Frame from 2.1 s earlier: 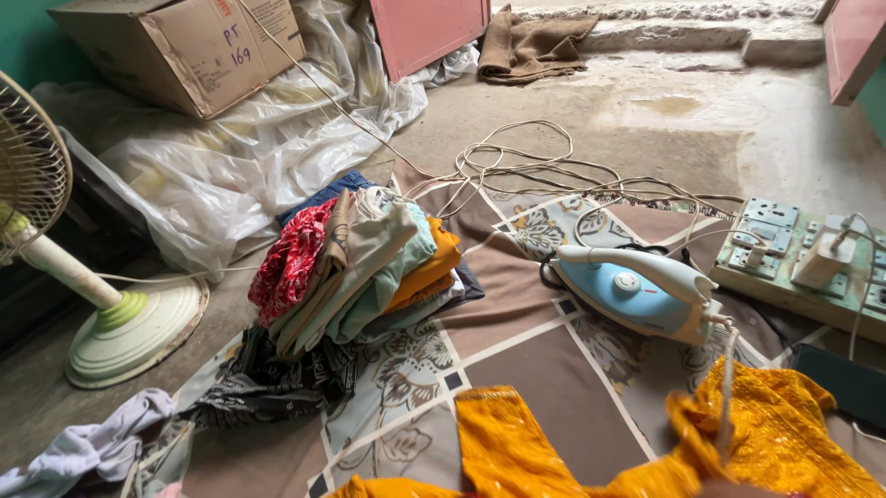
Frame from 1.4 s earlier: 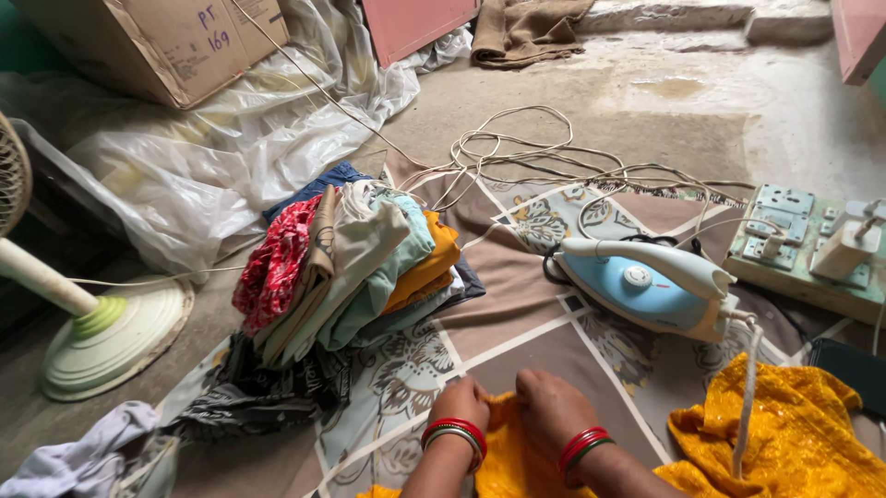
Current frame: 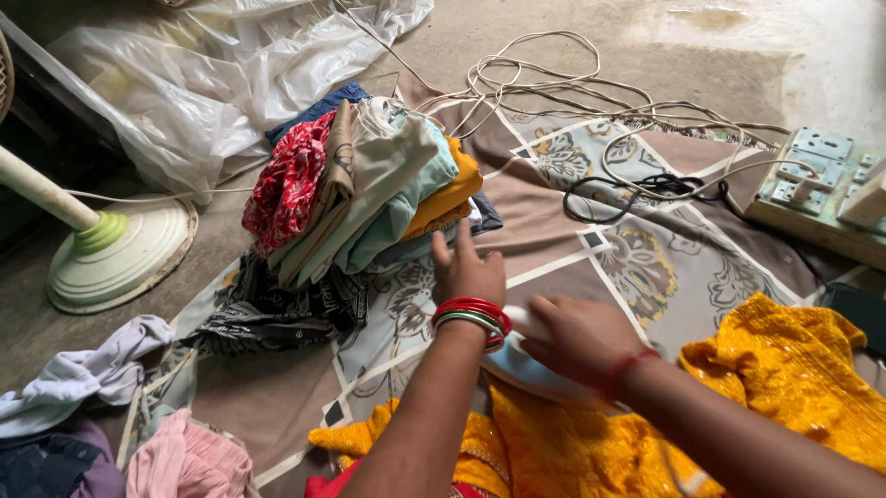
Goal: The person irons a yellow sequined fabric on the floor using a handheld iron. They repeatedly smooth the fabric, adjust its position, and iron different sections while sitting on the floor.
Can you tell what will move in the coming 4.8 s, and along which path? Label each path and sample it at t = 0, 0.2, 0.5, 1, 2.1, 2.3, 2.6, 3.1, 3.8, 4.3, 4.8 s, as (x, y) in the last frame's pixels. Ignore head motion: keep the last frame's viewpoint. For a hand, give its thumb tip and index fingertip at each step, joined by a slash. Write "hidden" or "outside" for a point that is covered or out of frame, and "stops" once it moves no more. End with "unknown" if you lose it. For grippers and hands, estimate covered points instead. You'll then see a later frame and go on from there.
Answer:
blue and white iron: (543, 362) (480, 325) (603, 385) (514, 344) (660, 247) (674, 245) stops
yellow sequined garment: (637, 440) (637, 440) (637, 440) (637, 440) (637, 440) (637, 440) (599, 412) (604, 385) (636, 397) (667, 381) (651, 379)
left hand: (493, 254)/(457, 220) (511, 268)/(477, 233) (523, 294)/(496, 260) (457, 269)/(432, 243) (495, 290)/(487, 275) (489, 281)/(484, 266) (495, 280)/(489, 266) (501, 280)/(496, 267) (499, 280)/(493, 267) (480, 312)/(472, 295) (445, 337)/(429, 319)
right hand: (523, 344)/(535, 319) (504, 322)/(511, 312) (588, 377)/(597, 347) (493, 335)/(505, 311) (660, 231)/(678, 212) (571, 311)/(569, 262) (566, 310)/(569, 295) (645, 307)/(655, 302) (659, 348)/(666, 345) (570, 322)/(564, 292) (571, 295)/(566, 291)

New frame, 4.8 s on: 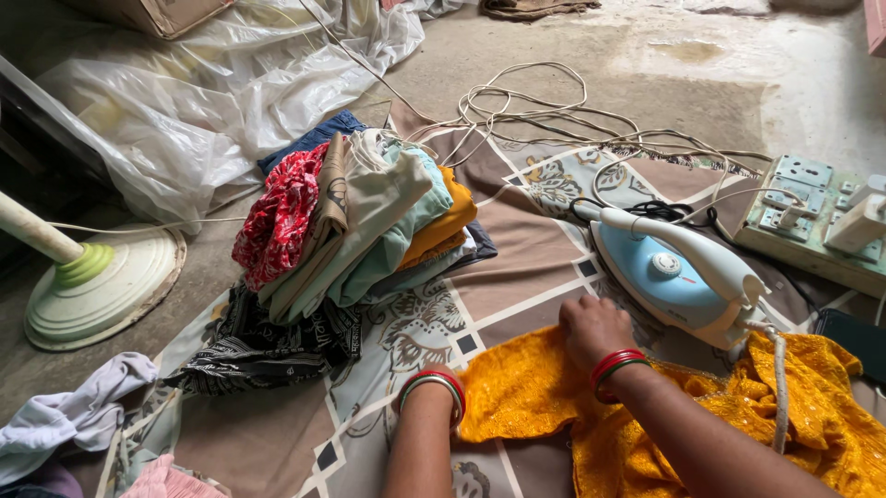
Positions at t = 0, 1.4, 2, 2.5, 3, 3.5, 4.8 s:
blue and white iron: (674, 275) (663, 260) (567, 370) (491, 360) (481, 384) (495, 433) (528, 399)
left hand: (443, 374)/(426, 354) (427, 281)/(423, 268) (412, 262)/(413, 249) (426, 261)/(431, 245) (434, 256)/(438, 243) (430, 258)/(433, 243) (445, 262)/(446, 251)
right hand: (572, 325)/(567, 321) (658, 248)/(683, 235) (552, 358)/(569, 338) (473, 334)/(495, 324) (460, 347)/(486, 337) (484, 410)/(512, 402) (513, 371)/(538, 362)

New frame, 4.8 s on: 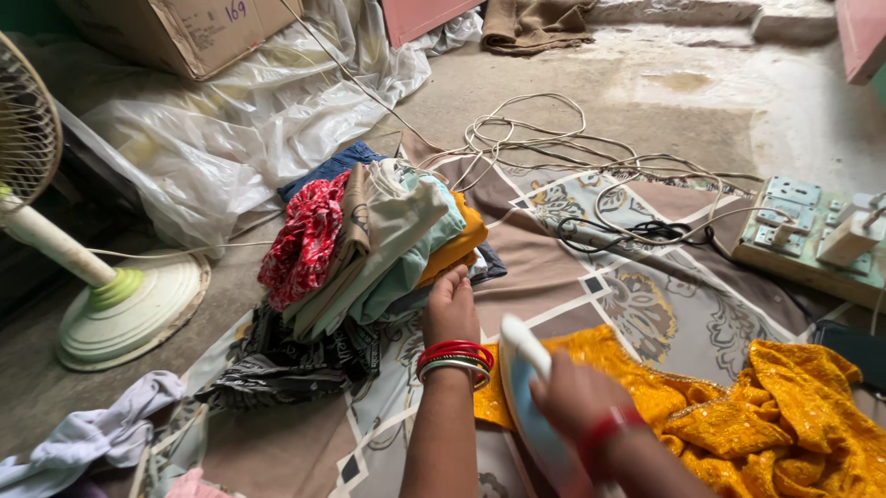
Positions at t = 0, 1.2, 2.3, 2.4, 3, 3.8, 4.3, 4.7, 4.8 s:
blue and white iron: (547, 408) (568, 282) (635, 264) stops
yellow sequined garment: (678, 422) (678, 422) (656, 386) (632, 390) (576, 437) (547, 378) (534, 409) (452, 420) (508, 412)
left hand: (465, 278)/(465, 268) (502, 304)/(498, 293) (464, 295)/(470, 294) (388, 282)/(401, 278) (185, 286)/(196, 278) (471, 345)/(483, 342) (300, 349)/(320, 339) (177, 346)/(199, 337) (307, 336)/(333, 332)
right hand: (532, 381)/(556, 372) (553, 257)/(566, 247) (637, 368)/(631, 339) (659, 384)/(652, 348) (639, 472)/(634, 429) (596, 376)/(593, 353) (698, 397)/(689, 376) (655, 396)/(640, 366) (699, 387)/(686, 358)

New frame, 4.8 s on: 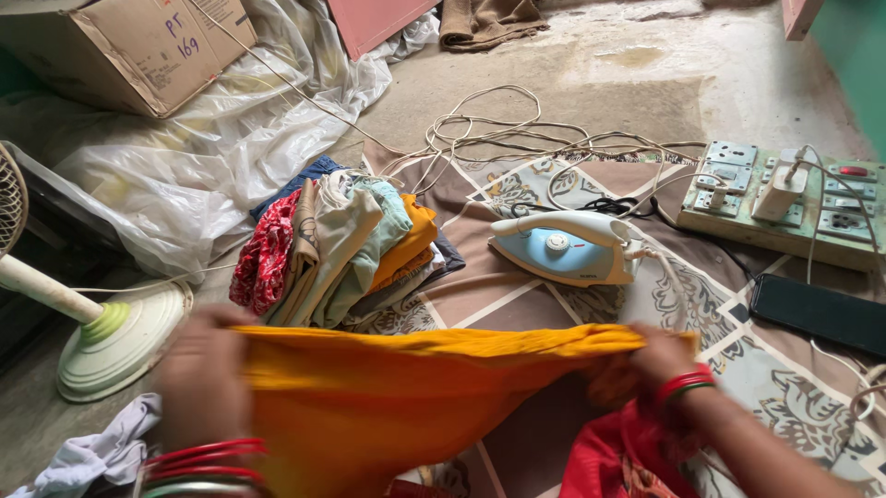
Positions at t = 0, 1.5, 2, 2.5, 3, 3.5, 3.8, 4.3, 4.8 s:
yellow sequined garment: (422, 387) (501, 350) (479, 362) (462, 353) (466, 356) (473, 382) (485, 382) (488, 394) (490, 387)
left hand: (221, 339)/(245, 333) (327, 316)/(336, 303) (339, 367)/(327, 345) (291, 330)/(286, 328) (276, 320)/(270, 324) (305, 415)/(305, 382) (296, 401)/(297, 379) (449, 387)/(450, 366) (670, 396)/(648, 351)
right hand: (641, 351)/(629, 326) (648, 252)/(651, 235) (615, 276)/(614, 265) (638, 248)/(632, 245) (656, 269)/(652, 258) (659, 349)/(661, 310) (679, 315)/(696, 292) (675, 330)/(691, 307) (719, 284)/(732, 293)

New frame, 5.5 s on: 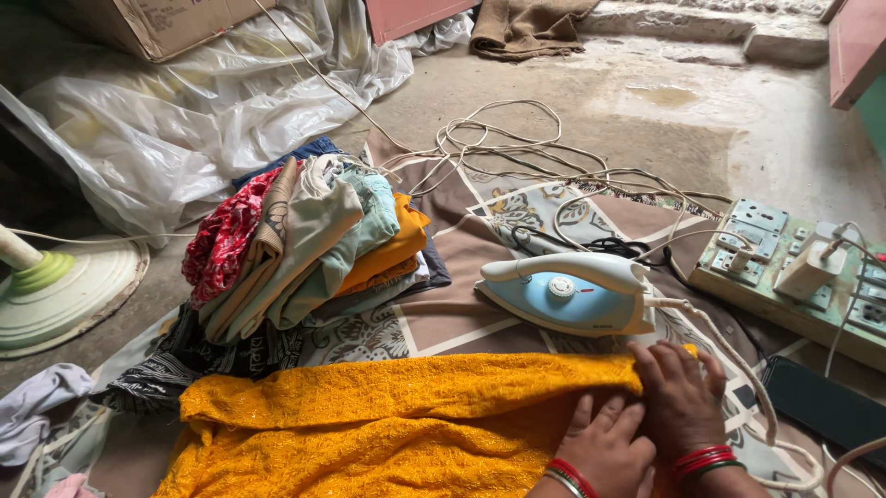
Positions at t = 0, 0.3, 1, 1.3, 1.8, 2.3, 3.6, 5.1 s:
blue and white iron: (569, 295) (569, 295) (569, 295) (564, 290) (542, 374) (385, 399) (340, 389) (326, 397)
yellow sequined garment: (436, 429) (426, 433) (429, 415) (429, 415) (434, 437) (438, 455) (420, 439) (437, 449)
left hand: (647, 473)/(638, 452) (580, 443)/(581, 415) (552, 420)/(535, 367) (563, 427)/(548, 374) (283, 376)/(276, 373) (216, 390)/(217, 394) (222, 387)/(209, 392) (223, 409)/(212, 420)
right hand: (642, 385)/(638, 344) (655, 389)/(659, 358) (581, 272)/(595, 235) (543, 279)/(558, 257) (528, 363)/(537, 335) (369, 393)/(389, 364) (309, 381)/(327, 349) (305, 387)/(324, 357)

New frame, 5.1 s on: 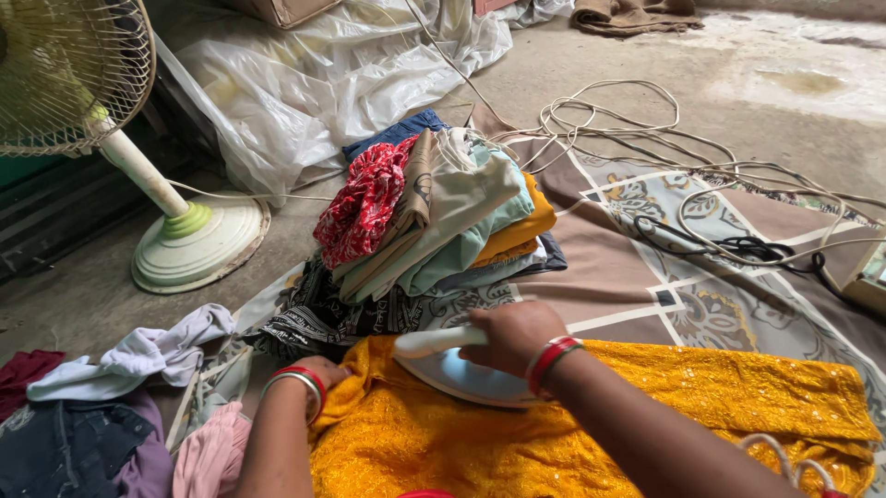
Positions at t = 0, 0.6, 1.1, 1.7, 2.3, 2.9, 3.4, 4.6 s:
blue and white iron: (473, 368) (451, 377) (669, 397) (698, 393) (817, 401) (855, 366) outside (769, 397)
left hand: (348, 364)/(334, 372) (314, 308)/(296, 308) (541, 313)/(511, 295) (569, 363)/(534, 329) (670, 407)/(634, 359) (739, 421)/(698, 365) (755, 431)/(731, 369) (656, 428)/(600, 370)
right hand: (467, 356)/(480, 329) (435, 369)/(450, 344) (644, 382)/(650, 354) (679, 363)/(702, 350) (814, 363)/(850, 370) (846, 331)/(881, 331) outside (762, 381)/(767, 348)

